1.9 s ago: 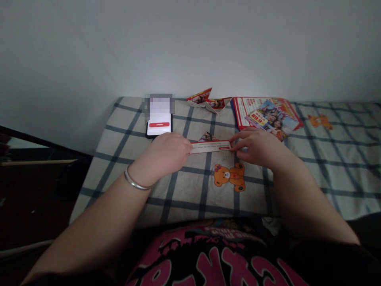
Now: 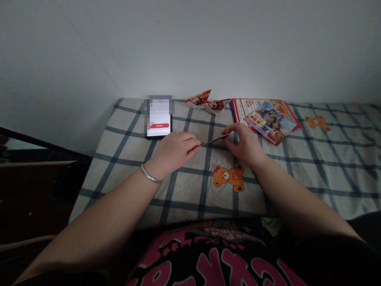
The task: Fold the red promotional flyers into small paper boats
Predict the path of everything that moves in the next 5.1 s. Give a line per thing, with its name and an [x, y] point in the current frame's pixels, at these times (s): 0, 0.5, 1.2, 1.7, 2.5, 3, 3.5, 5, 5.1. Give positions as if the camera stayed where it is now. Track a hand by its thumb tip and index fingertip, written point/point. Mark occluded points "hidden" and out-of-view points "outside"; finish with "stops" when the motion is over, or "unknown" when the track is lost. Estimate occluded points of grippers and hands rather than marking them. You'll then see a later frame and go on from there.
left hand: [199, 147]/[199, 147] [200, 154]/[201, 151] [199, 154]/[197, 150] [195, 145]/[198, 141] [193, 145]/[202, 136] [196, 149]/[200, 146] stops
right hand: [226, 139]/[223, 137] [225, 139]/[223, 141] [215, 155]/[215, 154] [215, 155]/[217, 155] [214, 155]/[210, 152] [210, 156]/[207, 152] [208, 157]/[206, 157] [205, 152]/[206, 150] [205, 151]/[206, 150]

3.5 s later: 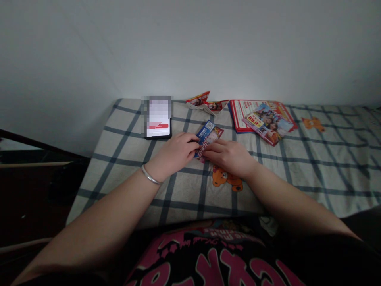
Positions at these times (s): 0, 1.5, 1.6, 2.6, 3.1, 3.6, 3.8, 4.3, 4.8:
left hand: [195, 150]/[199, 148] [199, 154]/[201, 145] [198, 153]/[200, 146] [199, 156]/[198, 158] [197, 157]/[197, 158] [200, 162]/[197, 160] [200, 162]/[197, 159] [199, 162]/[194, 160] [202, 154]/[199, 154]
right hand: [207, 158]/[205, 157] [204, 152]/[205, 150] [204, 151]/[205, 150] [209, 155]/[206, 155] [211, 155]/[204, 157] [212, 155]/[209, 158] [212, 154]/[210, 158] [218, 154]/[214, 158] [219, 143]/[214, 137]

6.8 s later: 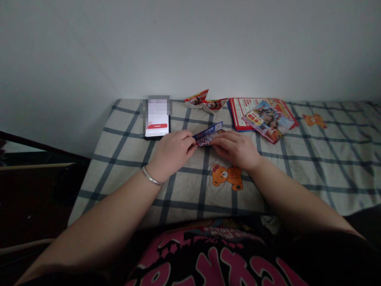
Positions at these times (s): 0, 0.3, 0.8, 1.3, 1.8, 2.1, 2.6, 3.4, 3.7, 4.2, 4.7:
partly folded red flyer: [207, 136] [208, 137] [207, 136] [206, 139] [205, 141] [204, 139] [207, 139] [204, 135] [206, 136] [205, 139] [208, 144]
left hand: [195, 147]/[193, 145] [191, 143]/[191, 144] [192, 143]/[197, 130] [193, 145]/[202, 130] [195, 148]/[202, 134] [193, 145]/[199, 125] [196, 148]/[197, 145] [192, 143]/[189, 141] [195, 146]/[197, 142] [196, 143]/[200, 140] [202, 159]/[206, 147]
right hand: [215, 147]/[209, 145] [212, 151]/[211, 144] [219, 141]/[215, 125] [219, 139]/[218, 129] [215, 145]/[213, 137] [215, 145]/[214, 139] [219, 144]/[220, 143] [221, 141]/[224, 140] [221, 140]/[219, 141] [216, 151]/[215, 148] [218, 147]/[216, 135]

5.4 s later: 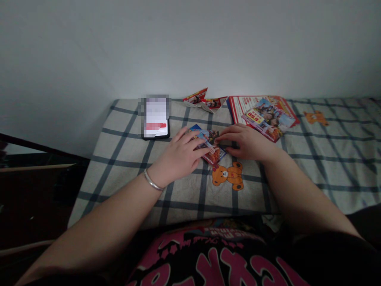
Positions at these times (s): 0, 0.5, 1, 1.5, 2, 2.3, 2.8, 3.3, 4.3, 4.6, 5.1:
partly folded red flyer: [210, 145] [210, 146] [209, 144] [205, 141] [203, 139] [202, 139] [208, 138] stops
left hand: [200, 156]/[211, 150] [205, 161]/[209, 160] [205, 163]/[208, 152] [203, 162]/[202, 151] [196, 147]/[201, 141] [192, 143]/[193, 141] [198, 150]/[203, 142] [197, 153]/[202, 143] [198, 152]/[200, 149] stops
right hand: [227, 148]/[217, 144] [218, 148]/[215, 146] [217, 151]/[210, 137] [218, 152]/[211, 144] [214, 153]/[205, 143] [210, 155]/[203, 149] [213, 151]/[206, 147] [208, 158]/[203, 154] [207, 149]/[206, 150] stops

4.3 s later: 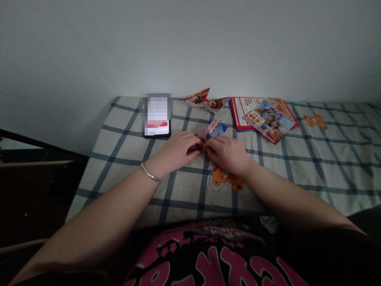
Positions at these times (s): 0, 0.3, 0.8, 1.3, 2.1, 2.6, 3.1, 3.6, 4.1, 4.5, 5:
left hand: [199, 152]/[200, 149] [199, 149]/[199, 148] [199, 149]/[199, 148] [199, 152]/[199, 153] [197, 153]/[196, 154] [195, 155]/[194, 155] [195, 157]/[195, 157] [198, 156]/[195, 156] [199, 155]/[196, 155] [200, 155]/[198, 155] [202, 153]/[206, 150]
right hand: [207, 149]/[207, 150] [206, 148]/[207, 149] [208, 148]/[207, 150] [212, 152]/[205, 153] [210, 153]/[207, 154] [211, 153]/[207, 153] [210, 154]/[204, 153] [213, 152]/[208, 153] [224, 142]/[220, 146] [222, 140]/[216, 135] [226, 149]/[216, 140]

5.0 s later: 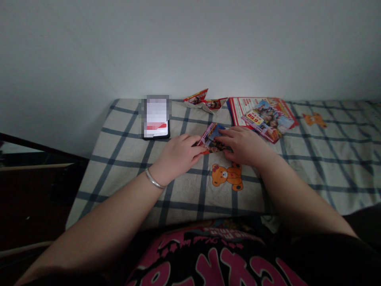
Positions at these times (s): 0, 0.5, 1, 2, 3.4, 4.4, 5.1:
left hand: [202, 154]/[205, 150] [201, 152]/[202, 149] [195, 146]/[200, 137] [194, 145]/[195, 142] [190, 144]/[203, 139] [191, 146]/[203, 147] [191, 143]/[207, 136]
right hand: [225, 149]/[215, 140] [220, 146]/[216, 144] [216, 141]/[213, 138] [215, 143]/[210, 128] [220, 135]/[218, 137] [216, 143]/[214, 142] [217, 141]/[216, 142]

